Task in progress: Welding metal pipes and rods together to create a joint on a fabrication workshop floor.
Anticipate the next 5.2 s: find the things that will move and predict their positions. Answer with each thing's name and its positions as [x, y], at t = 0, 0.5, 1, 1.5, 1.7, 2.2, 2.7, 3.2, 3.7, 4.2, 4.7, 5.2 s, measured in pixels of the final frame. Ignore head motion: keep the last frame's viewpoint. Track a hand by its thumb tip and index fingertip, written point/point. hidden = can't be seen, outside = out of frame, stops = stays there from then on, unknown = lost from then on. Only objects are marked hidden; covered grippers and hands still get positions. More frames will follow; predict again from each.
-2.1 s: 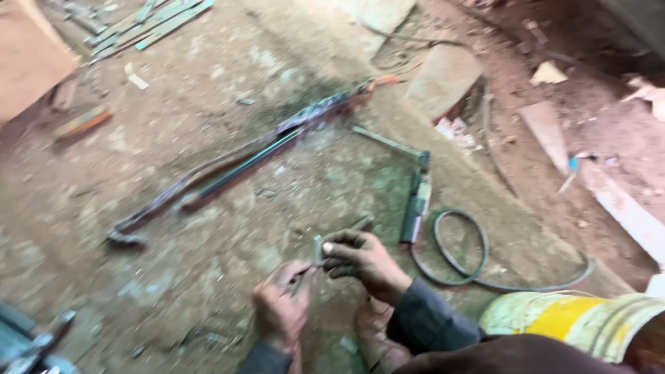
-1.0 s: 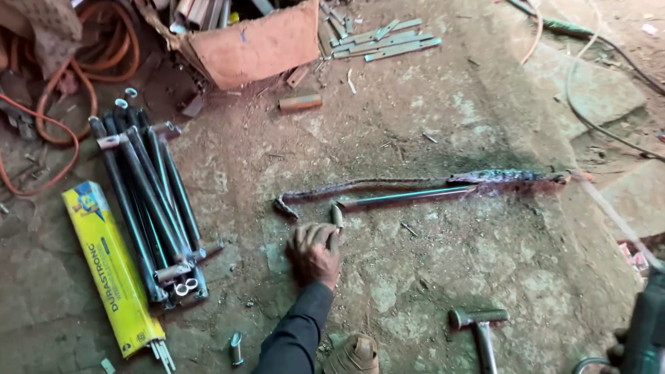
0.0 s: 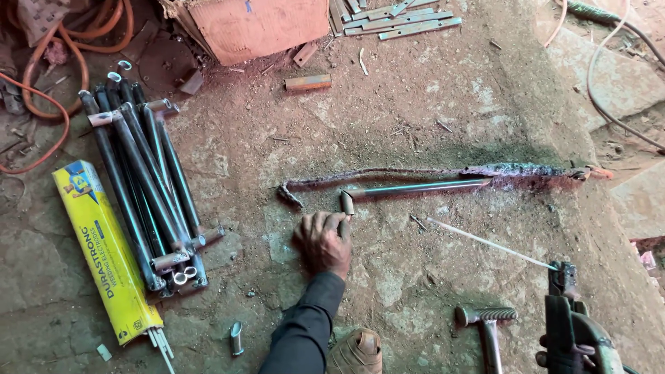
welding electrode holder with rod: [561, 317] [573, 315] [561, 313] [458, 257] [455, 258] [460, 265] [449, 260] [433, 264] [438, 264] [497, 273] [644, 289] [644, 287]
short metal tube piece: [347, 204] [349, 205] [348, 206] [347, 208] [343, 209] [347, 210] [351, 211] [350, 212] [349, 212] [342, 226] [338, 237] [338, 237]
left hand: [348, 218]/[342, 220] [349, 219]/[343, 221] [349, 221]/[342, 221] [347, 221]/[340, 228] [345, 222]/[344, 224] [350, 225]/[340, 229] [350, 224]/[345, 224] [348, 223]/[344, 226] [347, 225]/[343, 228] [349, 231]/[337, 222] [406, 210]/[401, 197] [408, 212]/[396, 201]
right hand: [601, 319]/[608, 315] [617, 329]/[639, 317] [567, 341]/[602, 318] [427, 319]/[478, 253] [425, 315]/[477, 253] [473, 294]/[480, 268] [423, 313]/[471, 249] [412, 317]/[452, 254] [415, 317]/[457, 255] [454, 318]/[524, 267] [555, 313]/outside [553, 308]/outside

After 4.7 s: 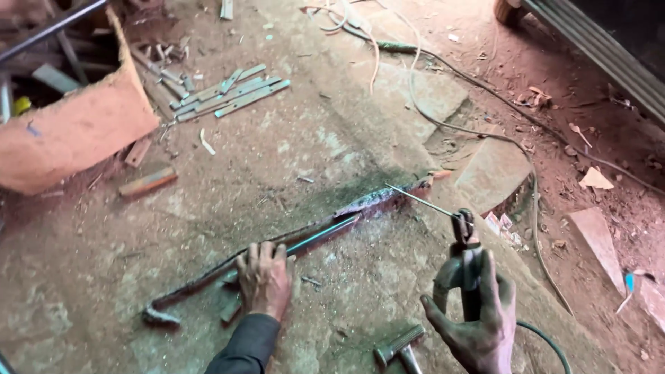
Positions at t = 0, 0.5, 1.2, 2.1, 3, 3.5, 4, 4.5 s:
welding electrode holder with rod: [470, 262] [467, 261] [461, 261] [470, 262] [465, 258] [476, 298] [448, 301] [445, 303]
right hand: [428, 305]/[493, 254] [426, 302]/[487, 250] [426, 305]/[483, 247] [429, 302]/[483, 245] [433, 302]/[485, 241] [437, 322]/[496, 287] [421, 332]/[467, 292] [417, 332]/[460, 290]

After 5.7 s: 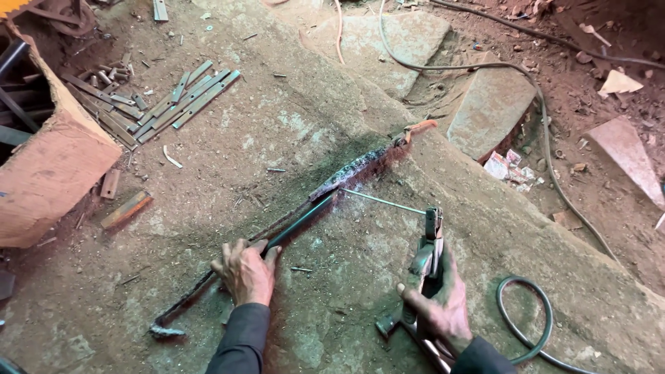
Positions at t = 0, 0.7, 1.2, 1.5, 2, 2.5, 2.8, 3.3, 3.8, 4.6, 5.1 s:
welding electrode holder with rod: [429, 257] [423, 248] [416, 254] [425, 253] [426, 253] [462, 259] [473, 266] [419, 226] [412, 218] [419, 225] [411, 228]
left hand: [277, 248]/[261, 241] [277, 245]/[263, 239] [274, 249]/[265, 245] [284, 243]/[270, 237] [281, 247]/[267, 241] [278, 250]/[262, 244] [265, 244]/[247, 235] [215, 345]/[203, 336] [216, 335]/[203, 328] [262, 250]/[249, 248] [264, 254]/[254, 256]
right hand: [405, 291]/[450, 242] [408, 272]/[433, 236] [401, 287]/[437, 242] [402, 283]/[435, 229] [408, 285]/[445, 228] [443, 269]/[472, 238] [453, 283]/[475, 245] [381, 259]/[408, 212] [379, 254]/[425, 197] [382, 259]/[410, 210] [383, 261]/[404, 215]

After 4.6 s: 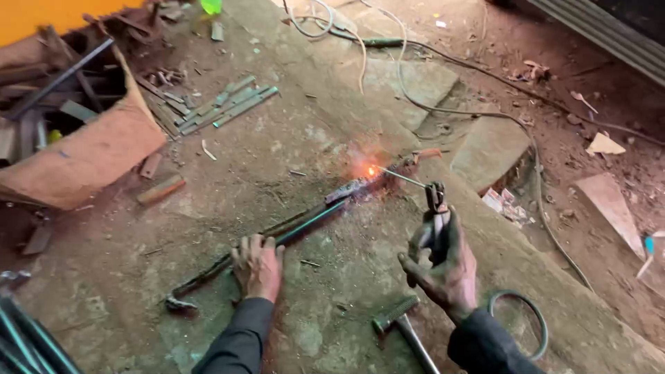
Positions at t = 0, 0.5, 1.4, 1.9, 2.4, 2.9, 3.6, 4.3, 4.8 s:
welding electrode holder with rod: [439, 226] [432, 228] [433, 263] [434, 270] [495, 272] [444, 300] [381, 304] [389, 285] [341, 292]
short metal tube piece: [244, 290] [244, 290] [244, 290] [244, 290] [244, 290] [241, 289] [241, 277] [239, 269] [238, 271]
left hand: [284, 245]/[271, 242] [285, 249]/[275, 250] [286, 248]/[271, 246] [286, 251]/[273, 246] [225, 288]/[218, 290] [235, 304]/[228, 291] [239, 292]/[236, 291] [240, 287]/[235, 283] [239, 292]/[233, 283]
right hand: [403, 254]/[431, 214] [403, 257]/[427, 217] [408, 290]/[455, 257] [404, 291]/[449, 261] [461, 289]/[520, 250] [412, 333]/[456, 273] [351, 354]/[383, 279] [367, 334]/[396, 262] [325, 336]/[356, 257]

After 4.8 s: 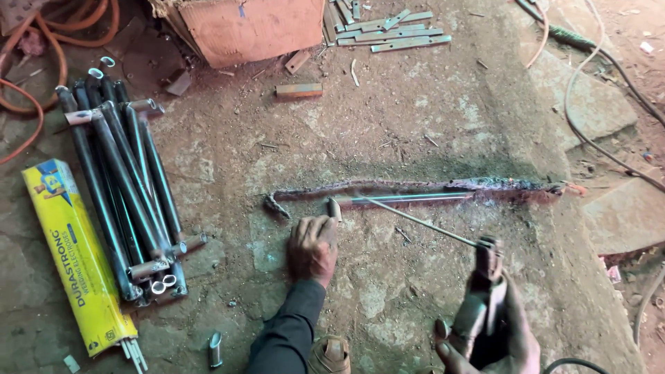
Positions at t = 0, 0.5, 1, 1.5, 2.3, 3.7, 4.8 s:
welding electrode holder with rod: [480, 299] [436, 273] [425, 269] [420, 269] [422, 272] [422, 270] hidden
right hand: [450, 333]/[505, 273] [403, 316]/[452, 245] [397, 313]/[442, 241] [393, 311]/[435, 240] [397, 309]/[426, 240] [396, 308]/[437, 240] unknown

